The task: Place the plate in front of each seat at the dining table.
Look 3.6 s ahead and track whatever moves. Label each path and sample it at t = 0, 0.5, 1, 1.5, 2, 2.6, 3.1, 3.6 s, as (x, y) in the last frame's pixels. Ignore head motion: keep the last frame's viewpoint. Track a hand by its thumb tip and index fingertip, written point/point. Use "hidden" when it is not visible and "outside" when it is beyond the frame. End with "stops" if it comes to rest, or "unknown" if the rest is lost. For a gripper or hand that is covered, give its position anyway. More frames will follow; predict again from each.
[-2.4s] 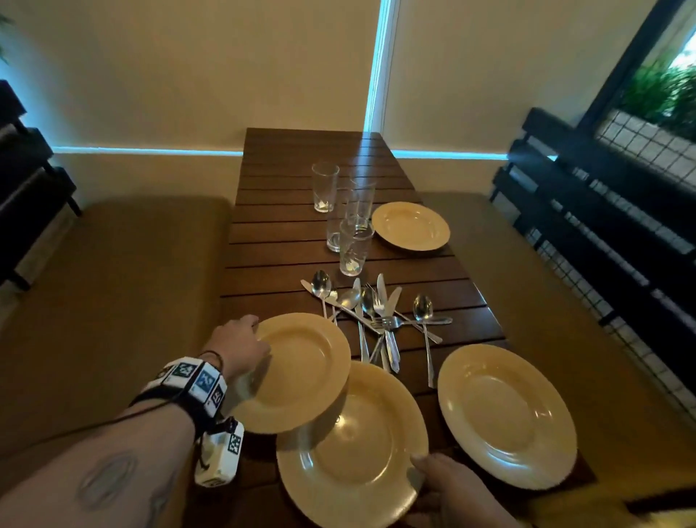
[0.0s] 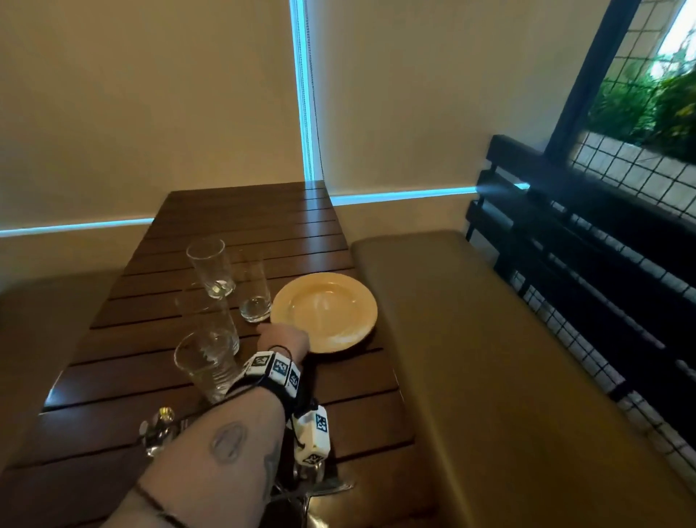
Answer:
round yellow plate: hidden (364, 325) outside hidden hidden hidden hidden hidden

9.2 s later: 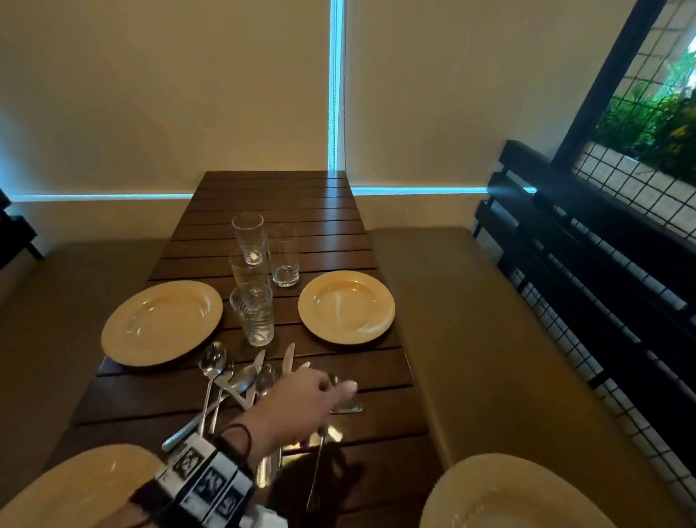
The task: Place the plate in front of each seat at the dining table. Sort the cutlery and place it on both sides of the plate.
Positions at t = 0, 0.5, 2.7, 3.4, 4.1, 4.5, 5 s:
bunch of metal cutlery: (259, 408) (259, 408) (259, 408) (249, 401) (289, 399) (364, 412) (380, 423)

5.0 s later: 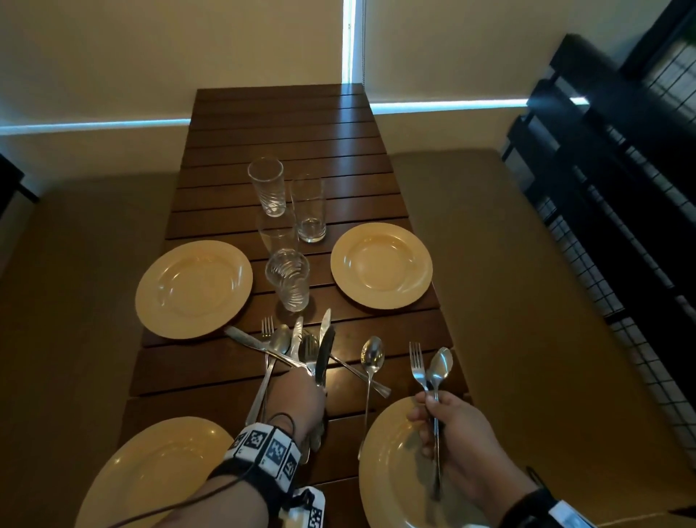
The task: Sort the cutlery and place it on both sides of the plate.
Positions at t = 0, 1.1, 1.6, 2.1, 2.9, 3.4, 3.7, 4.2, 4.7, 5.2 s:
bunch of metal cutlery: (434, 401) (396, 394) (461, 392) (478, 397) (473, 408) (452, 395) (424, 388) (384, 394) (422, 409) (433, 419)
left hand: (324, 386)/(318, 391) (396, 388)/(388, 405) (366, 378)/(358, 388) (363, 386)/(361, 392) (343, 362)/(343, 368) (331, 370)/(333, 374) (338, 378)/(340, 377) (370, 400)/(378, 393) (305, 388)/(294, 390) (325, 374)/(308, 365)
right hand: (433, 400)/(414, 401) (399, 398)/(377, 387) (441, 378)/(432, 396) (464, 385)/(442, 398) (457, 401)/(453, 420) (435, 402)/(425, 413) (408, 388)/(389, 393) (367, 387)/(343, 389) (402, 401)/(391, 408) (407, 421)/(406, 419)

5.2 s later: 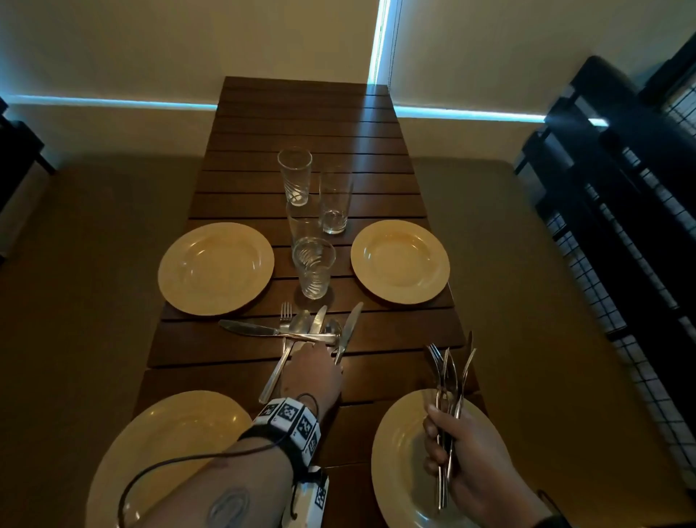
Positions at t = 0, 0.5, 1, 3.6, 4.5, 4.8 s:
bunch of metal cutlery: (448, 412) (466, 400) (474, 392) (457, 377) (443, 365) (447, 365)
left hand: (342, 361)/(325, 352) (348, 369)/(346, 363) (357, 377)/(356, 379) (277, 331)/(276, 348) (278, 362)/(280, 356) (288, 360)/(291, 364)
right hand: (428, 408)/(427, 407) (448, 401)/(439, 394) (459, 391)/(451, 386) (424, 410)/(424, 429) (404, 393)/(416, 414) (420, 406)/(418, 428)

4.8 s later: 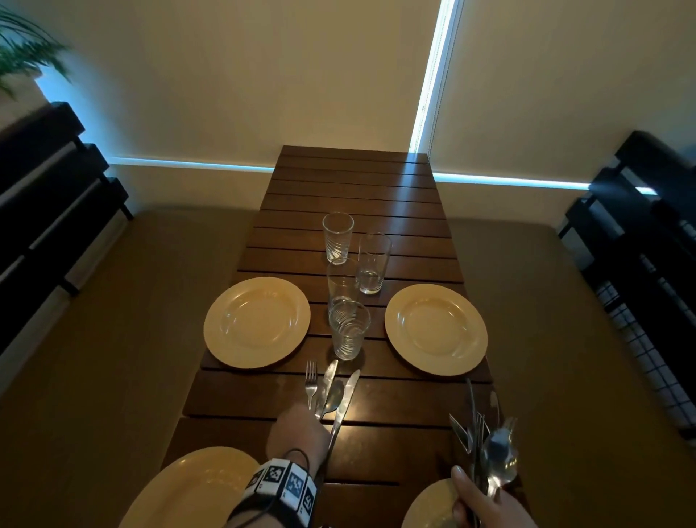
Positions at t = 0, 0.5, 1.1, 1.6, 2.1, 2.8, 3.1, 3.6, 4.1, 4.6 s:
bunch of metal cutlery: (484, 459) (484, 467) (440, 450) (442, 424) (467, 355) (449, 368) (476, 422) (500, 476) (505, 465) (463, 456)
left hand: (315, 425)/(319, 431) (314, 429)/(312, 440) (432, 452)/(412, 430) (428, 445)/(432, 421) (392, 385)/(432, 392) (394, 391)/(426, 395) (348, 413)/(346, 425) (330, 425)/(325, 424) (392, 447)/(397, 455) (457, 452)/(444, 439)
right hand: (454, 507)/outside (451, 455)/(448, 458) (436, 438)/(412, 446) (426, 411)/(407, 418) (406, 347)/(402, 374) (403, 365)/(403, 365) (436, 412)/(440, 418) (467, 472)/(471, 482) (475, 451)/(465, 465) (437, 457)/(421, 456)

